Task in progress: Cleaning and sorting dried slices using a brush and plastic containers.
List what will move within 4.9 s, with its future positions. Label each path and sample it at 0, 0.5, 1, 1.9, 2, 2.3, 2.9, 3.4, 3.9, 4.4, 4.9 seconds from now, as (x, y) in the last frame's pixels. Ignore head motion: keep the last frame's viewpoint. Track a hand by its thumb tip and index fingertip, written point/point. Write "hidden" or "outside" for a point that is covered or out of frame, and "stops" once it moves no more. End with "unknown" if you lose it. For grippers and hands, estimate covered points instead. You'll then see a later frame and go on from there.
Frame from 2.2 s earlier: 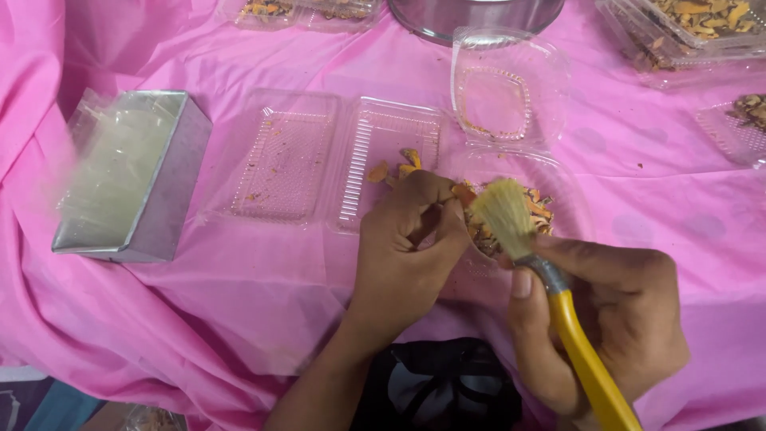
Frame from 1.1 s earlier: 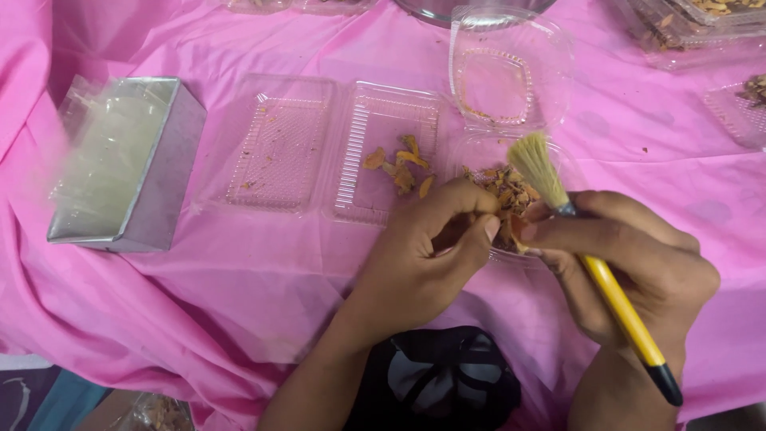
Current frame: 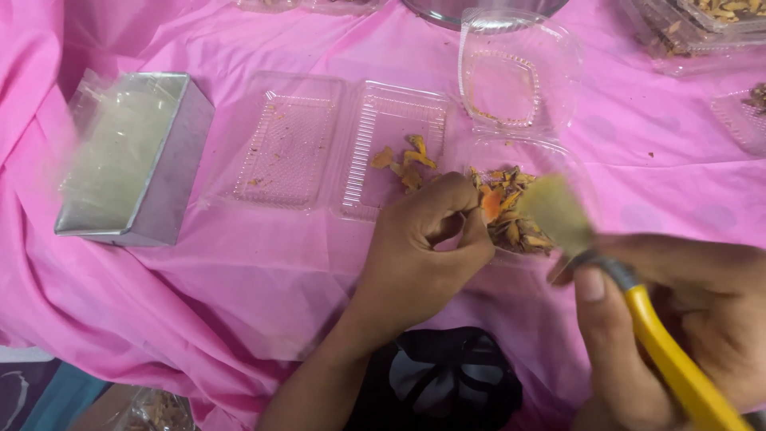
yellow-handled brush: (640, 305) (614, 322) (597, 311) (608, 221) (614, 221) (624, 232) (627, 243) (620, 229) (617, 236) (581, 248) (592, 246)
oval orange dried slice: (491, 205) (486, 196) (456, 192) (409, 186) stops
long thin orange dried slice: hidden hidden hidden (517, 202) (520, 201) (525, 205) (544, 207) (570, 196) (554, 204) (530, 209) (528, 209)
left hand: (479, 227)/(454, 241) (477, 214)/(457, 234) (492, 218)/(483, 234) (500, 221)/(498, 214) (509, 228)/(509, 213) (507, 222)/(498, 228) (511, 223)/(502, 235) (502, 219)/(488, 233) (510, 221)/(504, 214) (508, 215)/(503, 224) (503, 209)/(500, 227)
right hand: (571, 279)/(576, 251) (547, 280)/(547, 271) (557, 272)/(553, 251) (550, 186)/(544, 187) (551, 190)/(550, 184) (561, 189)/(556, 184) (562, 214)/(557, 184) (558, 194)/(551, 193) (554, 206)/(549, 195) (516, 224)/(521, 197) (529, 213)/(532, 207)

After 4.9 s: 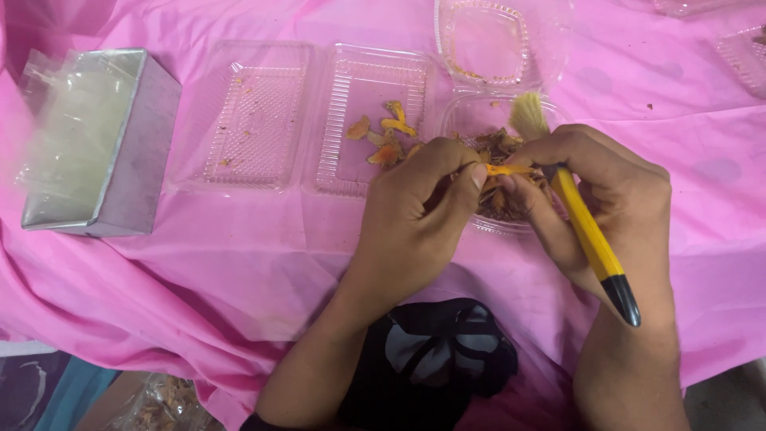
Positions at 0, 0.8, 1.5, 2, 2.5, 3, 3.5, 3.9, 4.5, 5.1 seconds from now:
yellow-handled brush: (574, 206) (620, 260) (655, 246) (621, 188) (521, 178) (529, 186) (583, 172) (572, 194) (560, 270) (530, 273)
long thin orange dried slice: (505, 170) (489, 155) (477, 146) (412, 152) (356, 157) stops
small orange dried slice: hidden hidden hidden hidden hidden hidden (486, 152) (481, 159) (461, 152) (444, 145)
left hand: (476, 172)/(474, 191) (474, 168)/(476, 179) (467, 168)/(461, 177) (379, 139)/(373, 109) (453, 174)/(455, 175) (454, 176)/(454, 179) (460, 173)/(466, 176) (470, 177)/(471, 191) (463, 189)/(447, 196) (434, 166)/(423, 180)
right hand: (507, 174)/(510, 168) (561, 207)/(585, 185) (578, 185)/(587, 172) (580, 164)/(531, 150) (474, 192)/(462, 177) (467, 205)/(460, 194) (519, 160)/(494, 146) (486, 174)/(491, 160) (518, 232)/(522, 200) (493, 227)/(486, 206)

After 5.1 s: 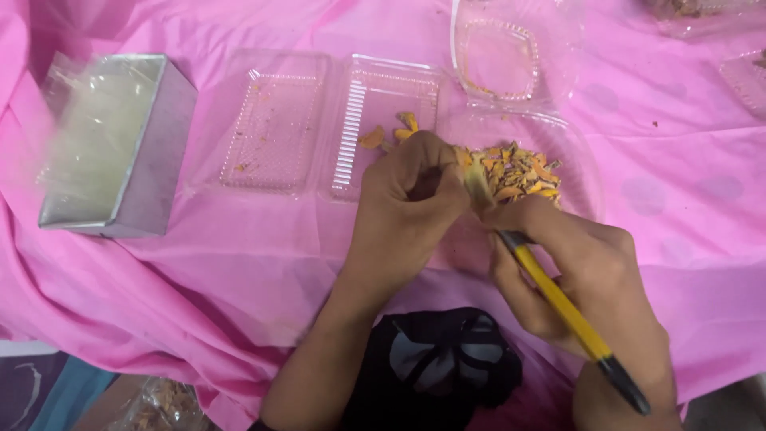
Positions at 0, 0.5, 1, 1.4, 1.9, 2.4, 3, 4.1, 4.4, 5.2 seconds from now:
yellow-handled brush: (546, 285) (575, 262) (555, 242) (594, 235) (601, 250) (585, 292) (583, 299) (556, 192) (558, 191) (592, 183)
small orange dried slice: (463, 159) (474, 167) (486, 175) (507, 196) (496, 206) hidden hidden hidden hidden hidden
left hand: (451, 179)/(442, 192) (475, 195)/(461, 202) (482, 197)/(464, 217) (504, 209)/(503, 217) (479, 225)/(471, 227) (469, 199)/(452, 209) (459, 197)/(442, 209) (469, 194)/(463, 212) (479, 192)/(465, 205) (490, 181)/(499, 175)
right hand: (509, 239)/(503, 219) (523, 225)/(540, 208) (504, 208)/(503, 197) (516, 208)/(522, 188) (544, 215)/(547, 179) (544, 255)/(546, 229) (536, 257)/(527, 240) (514, 198)/(494, 197) (520, 195)/(502, 193) (511, 185)/(510, 186)

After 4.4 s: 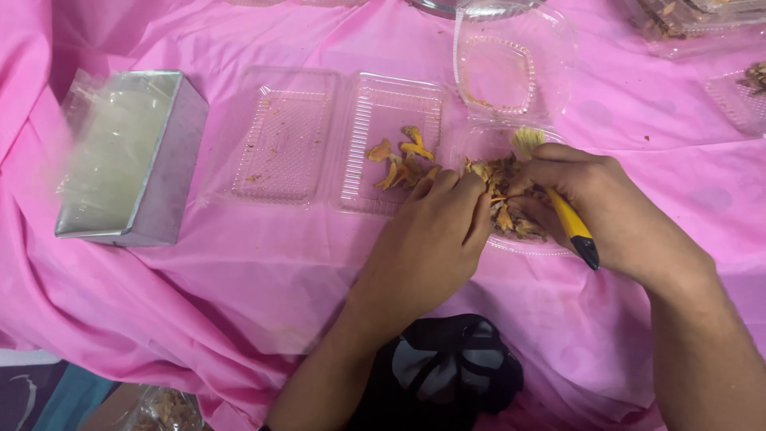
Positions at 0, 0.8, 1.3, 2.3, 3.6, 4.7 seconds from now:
yellow-handled brush: (559, 204) (591, 195) (595, 252) (611, 241) (570, 239) (525, 288)
tapered orange dried slice: hidden (504, 189) (478, 177) (472, 179) (477, 176) (465, 162)
left hand: (484, 204)/(471, 217) (495, 194)/(503, 188) (468, 185)/(465, 191) (456, 192)/(446, 196) (470, 198)/(455, 211) (460, 185)/(460, 194)
right hand: (523, 207)/(505, 205) (514, 197)/(514, 199) (530, 223)/(531, 206) (552, 198)/(543, 194) (521, 200)/(534, 165) (511, 250)/(502, 230)

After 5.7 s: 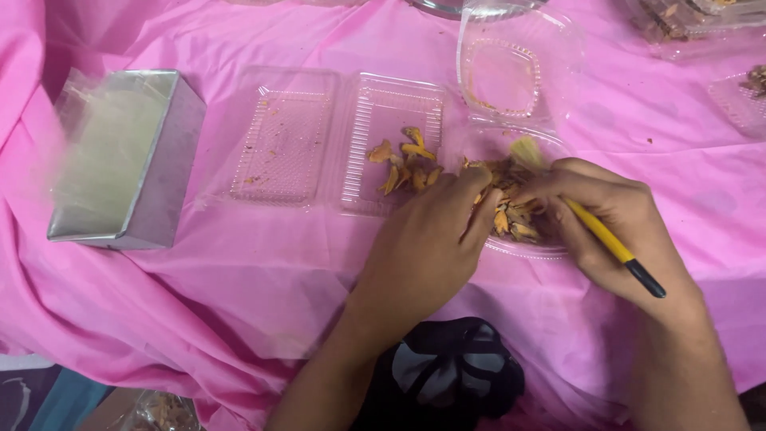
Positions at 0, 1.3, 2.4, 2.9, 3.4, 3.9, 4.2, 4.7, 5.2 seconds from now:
yellow-handled brush: (586, 218) (571, 228) (607, 288) (625, 280) (604, 288) (599, 292) (590, 285) (611, 284) (545, 248)
broad orange dried slice: hidden hidden (492, 184) (488, 190) (477, 191) (478, 198) (474, 196) (480, 192) (487, 193)
left hand: (495, 200)/(484, 202) (477, 202)/(463, 218) (486, 210)/(463, 233) (470, 204)/(449, 224) (457, 200)/(425, 221) (457, 212)/(421, 225) (455, 215)/(417, 223) (459, 207)/(434, 227) (476, 204)/(457, 231)
right hand: (547, 210)/(516, 204) (517, 247)/(504, 248) (563, 256)/(598, 217) (558, 245)/(569, 227) (542, 252)/(543, 231) (559, 269)/(567, 239) (553, 268)/(564, 242) (545, 244)/(541, 227) (483, 225)/(505, 191)

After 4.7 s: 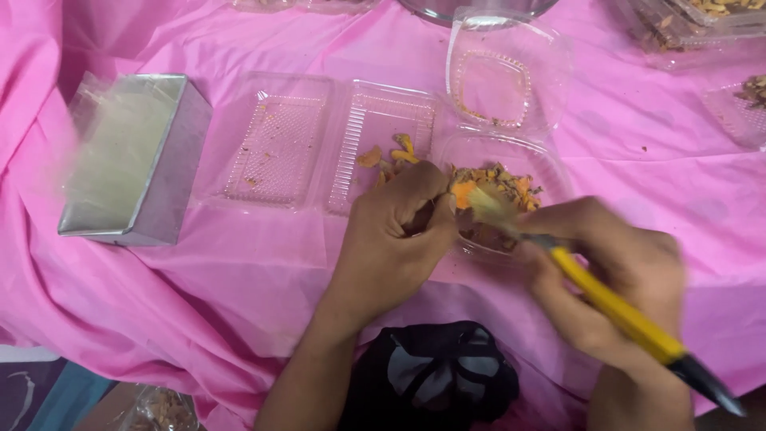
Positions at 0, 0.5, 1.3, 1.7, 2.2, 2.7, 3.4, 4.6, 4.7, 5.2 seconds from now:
yellow-handled brush: (586, 284) (524, 247) (630, 251) (591, 269) (584, 287) (605, 294) (611, 195) (546, 216) (552, 219) (575, 277)
broad orange dried slice: (463, 193) (471, 194) (486, 206) (471, 185) (468, 186) (464, 188) hidden (378, 184) stops
left hand: (443, 207)/(417, 226) (459, 205)/(439, 230) (464, 222)/(450, 235) (457, 221)/(440, 233) (445, 206)/(425, 223) (441, 197)/(429, 222) (414, 194)/(408, 204) (461, 206)/(462, 209) (462, 207)/(462, 211) (454, 210)/(454, 207)
right hand: (525, 244)/(521, 227) (467, 225)/(486, 192) (570, 209)/(573, 182) (558, 242)/(556, 213) (535, 252)/(529, 218) (547, 267)/(537, 237) (545, 172)/(532, 165) (488, 207)/(473, 203) (486, 212)/(475, 206) (522, 248)/(515, 218)

